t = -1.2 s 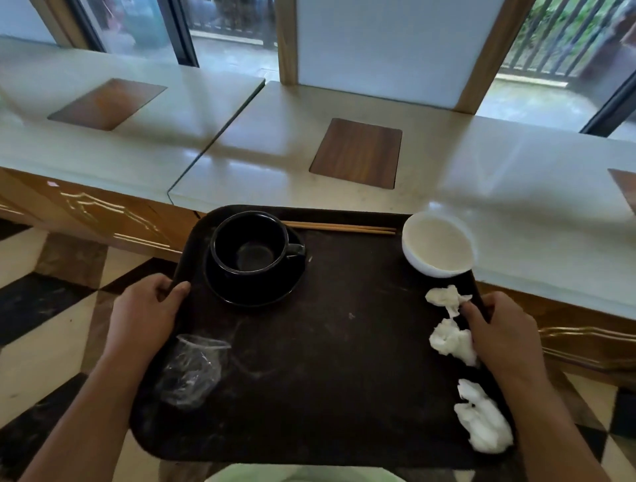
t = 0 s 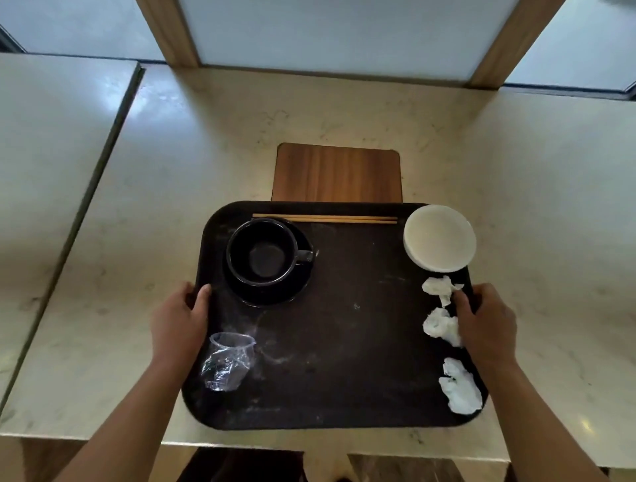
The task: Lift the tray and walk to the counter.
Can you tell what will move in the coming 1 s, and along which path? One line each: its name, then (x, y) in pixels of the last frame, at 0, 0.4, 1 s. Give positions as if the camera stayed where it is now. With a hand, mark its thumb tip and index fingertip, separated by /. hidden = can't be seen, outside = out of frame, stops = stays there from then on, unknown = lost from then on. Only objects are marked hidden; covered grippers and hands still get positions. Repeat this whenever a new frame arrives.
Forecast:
dark serving tray with dishes and napkins: (335, 313) (335, 287) (331, 286)
left hand: (206, 286)/(200, 302) (217, 255)/(211, 269) (217, 255)/(209, 273)
right hand: (458, 291)/(466, 299) (453, 274)/(459, 282) (446, 274)/(452, 280)

